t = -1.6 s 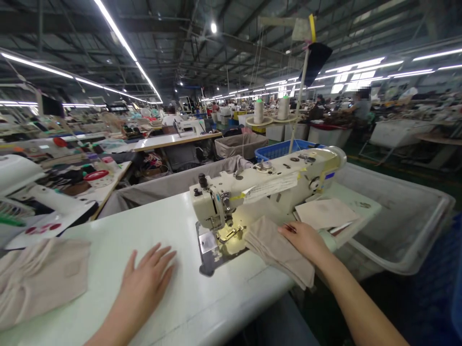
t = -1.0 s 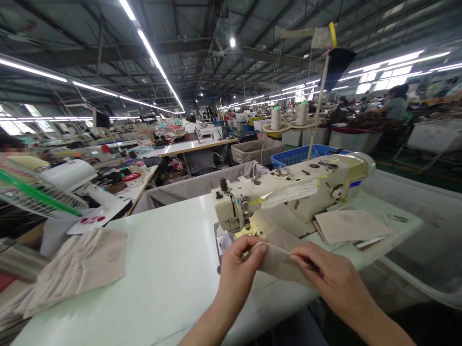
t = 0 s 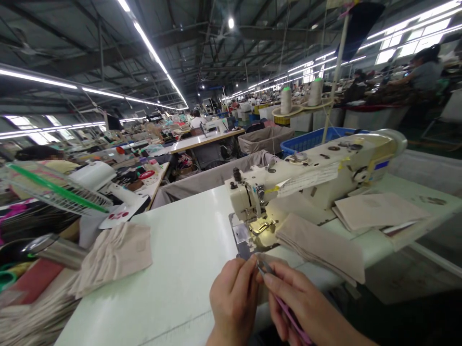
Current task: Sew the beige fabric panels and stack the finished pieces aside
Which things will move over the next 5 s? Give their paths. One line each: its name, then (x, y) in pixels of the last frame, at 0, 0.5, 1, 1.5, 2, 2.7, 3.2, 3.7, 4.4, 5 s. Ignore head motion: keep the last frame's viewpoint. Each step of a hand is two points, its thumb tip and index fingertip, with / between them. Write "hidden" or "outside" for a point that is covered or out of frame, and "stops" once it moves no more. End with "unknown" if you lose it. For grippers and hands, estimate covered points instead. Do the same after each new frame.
purple thread snips: (280, 299) (285, 298) (286, 298) (282, 296) (302, 274) (299, 273) (294, 282) (294, 288) (296, 278) (308, 290)
beige fabric panel: (261, 284) (265, 283) (265, 284) (266, 280) (249, 292) (252, 284) (255, 292) (255, 290) (260, 290) (262, 290)
left hand: (254, 271)/(256, 261) (259, 271)/(261, 260) (260, 272)/(263, 260) (265, 270)/(270, 266) (232, 249)/(233, 252) (227, 257)/(223, 247) (272, 280)/(275, 281) (271, 279)/(274, 284) (274, 282)/(272, 282) (237, 241)/(241, 247)
right hand: (259, 270)/(251, 284) (266, 272)/(257, 283) (264, 269)/(259, 279) (272, 276)/(264, 296) (286, 291)/(281, 265) (284, 280)/(280, 268) (286, 281)/(283, 287) (283, 285)/(281, 293) (281, 274)/(287, 284) (294, 294)/(300, 302)

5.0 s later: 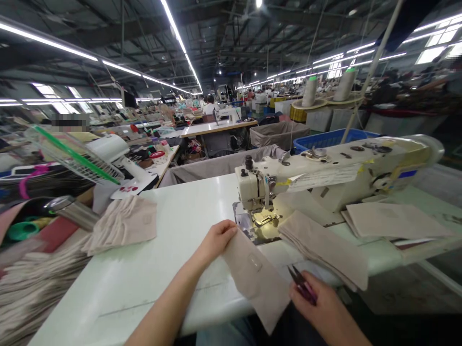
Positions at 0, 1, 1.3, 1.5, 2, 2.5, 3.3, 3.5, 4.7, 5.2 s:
purple thread snips: (302, 284) (278, 294) (277, 295) (277, 296) (275, 294) (274, 293) (326, 230) (326, 230) (339, 226) (326, 234)
beige fabric panel: (256, 277) (250, 262) (250, 262) (251, 262) (250, 262) (247, 249) (244, 232) (242, 225) (233, 205) (231, 203)
beige fabric panel: (325, 247) (325, 247) (325, 247) (325, 247) (325, 247) (325, 247) (325, 247) (325, 247) (314, 235) (303, 253)
left hand: (238, 228)/(241, 234) (247, 219)/(245, 223) (246, 218)/(245, 222) (246, 218)/(245, 222) (244, 220)/(245, 214) (255, 297)/(267, 285) (257, 266)/(266, 257) (256, 260)/(263, 251) (250, 228)/(254, 226) (250, 227)/(255, 222)
right hand: (288, 286)/(293, 294) (288, 298)/(268, 291) (288, 298)/(268, 291) (289, 299)/(268, 292) (288, 298)/(267, 290) (285, 295)/(267, 292) (321, 230)/(320, 226) (321, 227)/(321, 225) (326, 222)/(326, 223) unknown

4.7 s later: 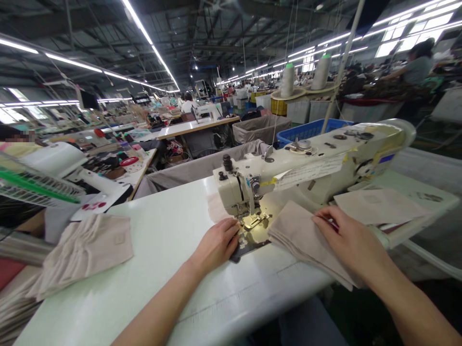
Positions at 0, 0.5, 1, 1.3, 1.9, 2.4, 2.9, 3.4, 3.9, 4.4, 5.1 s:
purple thread snips: (331, 222) (318, 234) (303, 249) (291, 260) (303, 308) (286, 318) (281, 315) (280, 311) (282, 319) (278, 307) (276, 271)
beige fabric panel: (219, 211) (217, 210) (195, 224) (193, 224) (193, 224) (193, 224) (193, 224) (193, 224) (186, 222) (176, 236) (176, 236)
beige fabric panel: (307, 235) (297, 258) (284, 289) (274, 315) (251, 282) (245, 277) (244, 274) (243, 272) (241, 268) (239, 258) (234, 241)
left hand: (239, 235)/(244, 232) (239, 234)/(244, 227) (223, 248)/(227, 247) (242, 264)/(236, 266) (238, 229)/(242, 233) (236, 227)/(235, 234) (236, 225)/(233, 231) (234, 223)/(233, 229) (215, 230)/(212, 226) (259, 321)/(268, 300) (252, 289)/(260, 271)

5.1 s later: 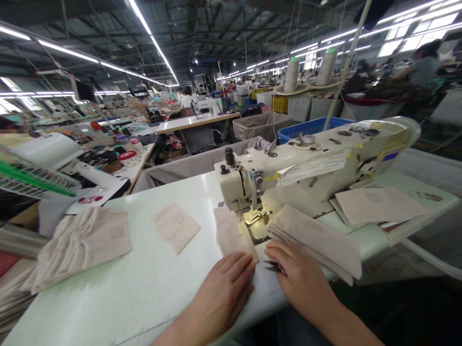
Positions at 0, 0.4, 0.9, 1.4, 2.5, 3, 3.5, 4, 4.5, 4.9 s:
purple thread snips: (276, 267) (324, 226) (326, 225) (324, 227) (296, 277) (286, 284) (290, 306) (278, 306) (275, 305) (278, 316)
beige fabric panel: (233, 236) (229, 228) (225, 218) (221, 210) (213, 204) (196, 214) (196, 214) (196, 214) (196, 214) (181, 215)
beige fabric panel: (318, 237) (318, 237) (318, 237) (307, 235) (257, 291) (235, 291) (244, 276) (244, 270) (242, 268) (240, 264)
left hand: (251, 285)/(259, 267) (247, 269)/(254, 254) (241, 251)/(249, 241) (237, 236)/(245, 229) (232, 230)/(237, 222) (233, 225)/(232, 233) (233, 224)/(237, 229) (233, 221)/(235, 226) (233, 219)/(234, 225) (208, 226)/(205, 232)
right hand: (285, 268)/(264, 256) (320, 225)/(316, 221) (321, 221)/(317, 222) (314, 223)/(315, 228) (283, 271)/(279, 273) (269, 279)/(266, 282) (280, 301)/(270, 301) (291, 311)/(267, 303) (289, 311)/(265, 304) (293, 320)/(262, 297)

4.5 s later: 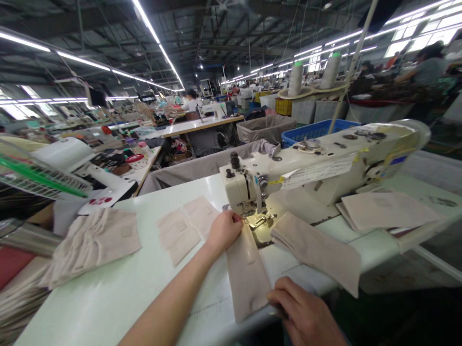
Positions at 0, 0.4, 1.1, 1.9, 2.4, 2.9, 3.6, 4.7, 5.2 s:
purple thread snips: (280, 310) (283, 322) (280, 305) (297, 257) (324, 237) (324, 236) (339, 237) hidden (283, 311)
beige fabric panel: (201, 216) (187, 216) (184, 221) stops
beige fabric panel: (248, 271) (245, 266) (243, 254) (237, 235) (231, 223) (228, 213) (223, 207) (205, 213) (205, 213)
beige fabric panel: (318, 248) (318, 248) (318, 248) (318, 248) (318, 248) (318, 248) (311, 244) (240, 285) (244, 277)
left hand: (238, 222)/(238, 228) (213, 228)/(210, 234) (257, 313)/(270, 296) (251, 278)/(262, 266) (245, 258)/(255, 249) (242, 242)/(250, 236) (241, 233)/(247, 227) (236, 230)/(239, 237) (237, 227)/(239, 230)
right hand: (294, 317)/(270, 308) (299, 326)/(267, 302) (289, 308)/(264, 295) (302, 259)/(286, 247) (320, 236)/(316, 233) (319, 234)/(316, 231) (328, 231)/(325, 231) unknown

